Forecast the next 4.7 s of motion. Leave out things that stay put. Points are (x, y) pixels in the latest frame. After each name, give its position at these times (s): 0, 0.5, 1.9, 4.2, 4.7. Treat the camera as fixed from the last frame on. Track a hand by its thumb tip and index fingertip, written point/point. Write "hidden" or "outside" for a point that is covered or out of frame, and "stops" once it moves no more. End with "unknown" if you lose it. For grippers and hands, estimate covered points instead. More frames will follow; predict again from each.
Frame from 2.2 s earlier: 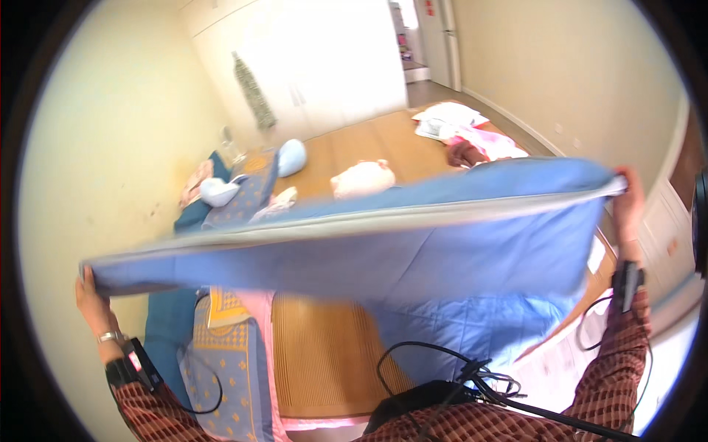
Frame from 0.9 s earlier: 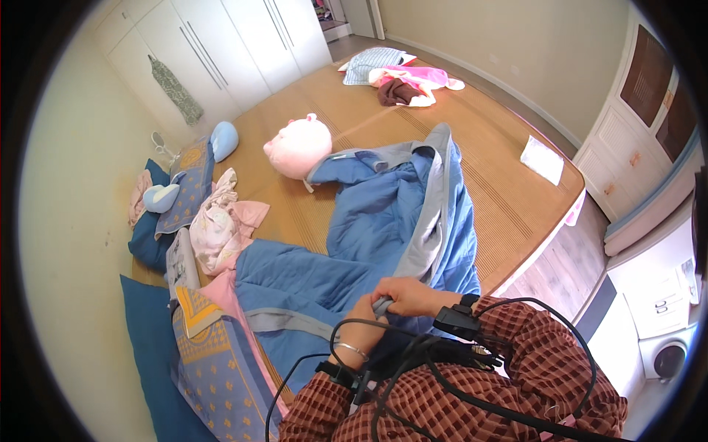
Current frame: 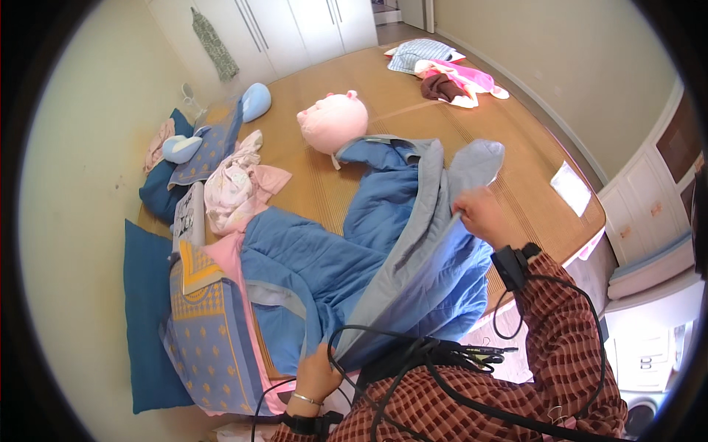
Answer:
blue quilt with gray trim: (365, 265) (347, 277) (380, 261) (341, 274) (344, 275)
left hand: (336, 363)/(330, 352) (339, 398)/(335, 389) (213, 307)/(215, 290) (352, 423)/(347, 419) (351, 423)/(347, 421)
right hand: (463, 215)/(457, 213) (414, 255)/(406, 254) (531, 172)/(527, 153) (384, 196)/(378, 182) (379, 199)/(384, 194)

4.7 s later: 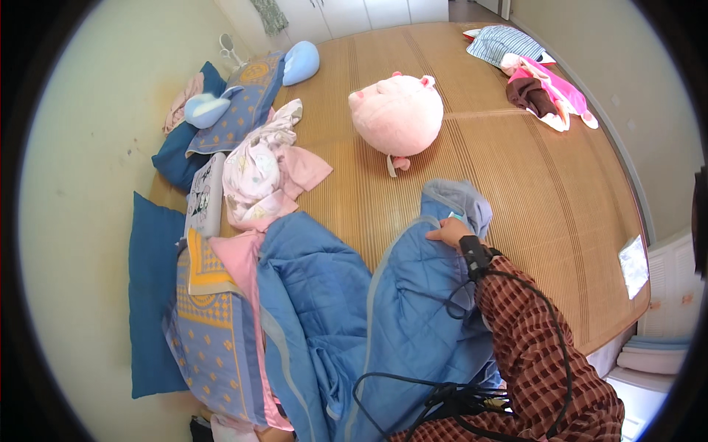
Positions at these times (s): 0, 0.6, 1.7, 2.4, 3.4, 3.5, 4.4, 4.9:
blue quilt with gray trim: (371, 320) (380, 320) (367, 323) (367, 329) (368, 327) (369, 328) outside hidden
left hand: outside outside outside outside outside outside (195, 386)/(195, 378) (59, 352)/(50, 327)
right hand: (432, 235)/(439, 225) (455, 265)/(450, 261) (414, 241)/(407, 237) (420, 257)/(410, 257) (421, 236)/(415, 233) (423, 232)/(417, 229) unknown

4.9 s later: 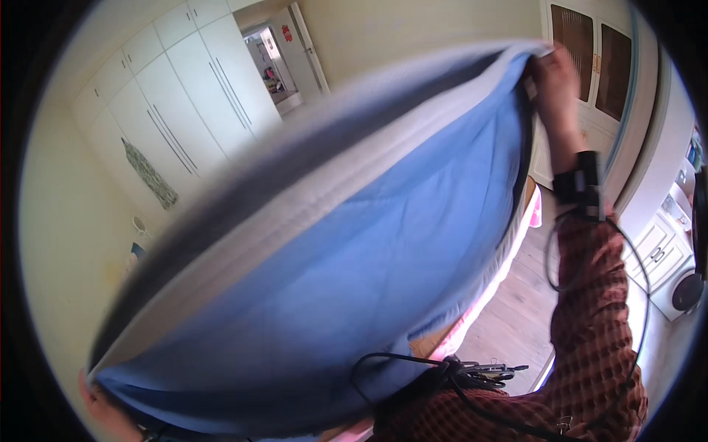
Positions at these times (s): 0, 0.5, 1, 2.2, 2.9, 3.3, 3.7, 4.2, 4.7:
blue quilt with gray trim: (343, 265) (293, 86) (341, 287) (354, 265) (339, 284) (345, 279) (359, 292) (366, 307) (365, 311)
left hand: (96, 375)/(89, 362) (40, 275)/(36, 275) (133, 335)/(131, 324) (363, 337)/(359, 340) (369, 430)/(362, 432) (373, 437)/(366, 437) outside outside (290, 435)/outside
right hand: (535, 63)/(528, 59) outside (521, 253)/(516, 247) (396, 243)/(395, 237) (380, 237)/(387, 222) (378, 262)/(377, 262) (440, 295)/(435, 295) (453, 218)/(452, 206) (452, 215)/(447, 209)

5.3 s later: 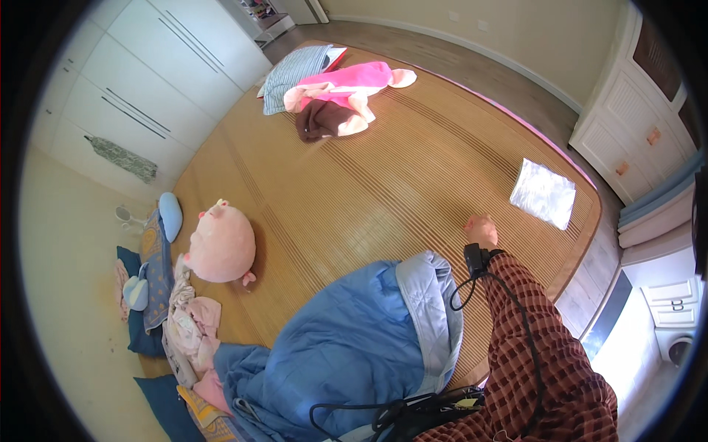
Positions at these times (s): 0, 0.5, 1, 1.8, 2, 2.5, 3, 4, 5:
blue quilt with gray trim: (348, 348) (344, 351) (342, 357) (341, 368) (335, 361) (344, 343) (286, 366) (279, 417) outside
left hand: outside outside outside outside outside outside outside (291, 441)/(285, 435) outside
right hand: (468, 229)/(472, 227) (572, 268)/(575, 273) (424, 240)/(423, 239) (421, 272)/(408, 264) (425, 247)/(419, 240) (492, 154)/(493, 152) (397, 69)/(386, 72) (312, 435)/(298, 429) outside

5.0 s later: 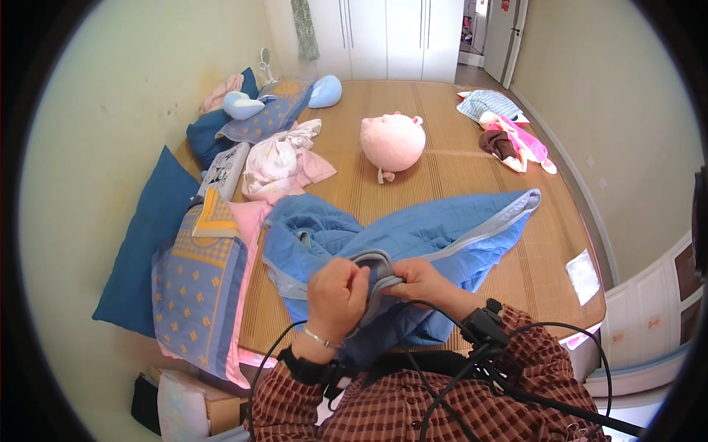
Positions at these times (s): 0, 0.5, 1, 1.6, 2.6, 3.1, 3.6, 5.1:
blue quilt with gray trim: (393, 254) (391, 256) (373, 250) (376, 246) (375, 282) (372, 284) (383, 233) (417, 273)
left hand: (376, 273)/(361, 274) (350, 273)/(349, 272) (364, 286)/(370, 274) (360, 293)/(373, 274) (314, 260)/(311, 250) (288, 265)/(281, 257) (246, 204)/(225, 200) (376, 372)/(376, 367)
right hand: (384, 293)/(379, 285) (383, 305)/(375, 295) (385, 289)/(378, 275) (381, 292)/(370, 266) (399, 227)/(400, 224) (444, 201)/(447, 192) (604, 21)/(583, 8) (595, 158)/(593, 165)

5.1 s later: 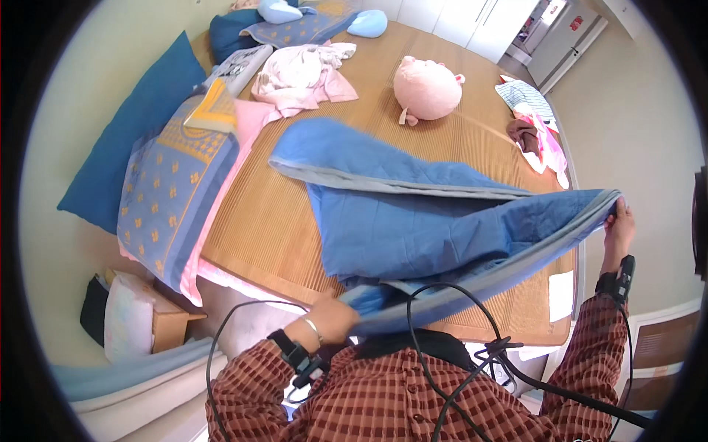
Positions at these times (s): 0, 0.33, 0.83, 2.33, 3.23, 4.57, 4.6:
blue quilt with gray trim: (426, 227) (481, 182) (412, 227) (418, 223) (417, 223) (420, 306) (420, 313)
left hand: (347, 322)/(348, 316) (208, 83)/(217, 79) (269, 278)/(265, 281) (208, 225)/(207, 219) (156, 226)/(159, 214) (171, 292)/(182, 284) (169, 289)/(179, 283)
right hand: (623, 194)/(618, 199) (673, 208)/(665, 213) (575, 284)/(571, 289) (577, 284)/(576, 287) (569, 287)/(570, 288) (492, 409)/(495, 406) (488, 415)/(491, 412)

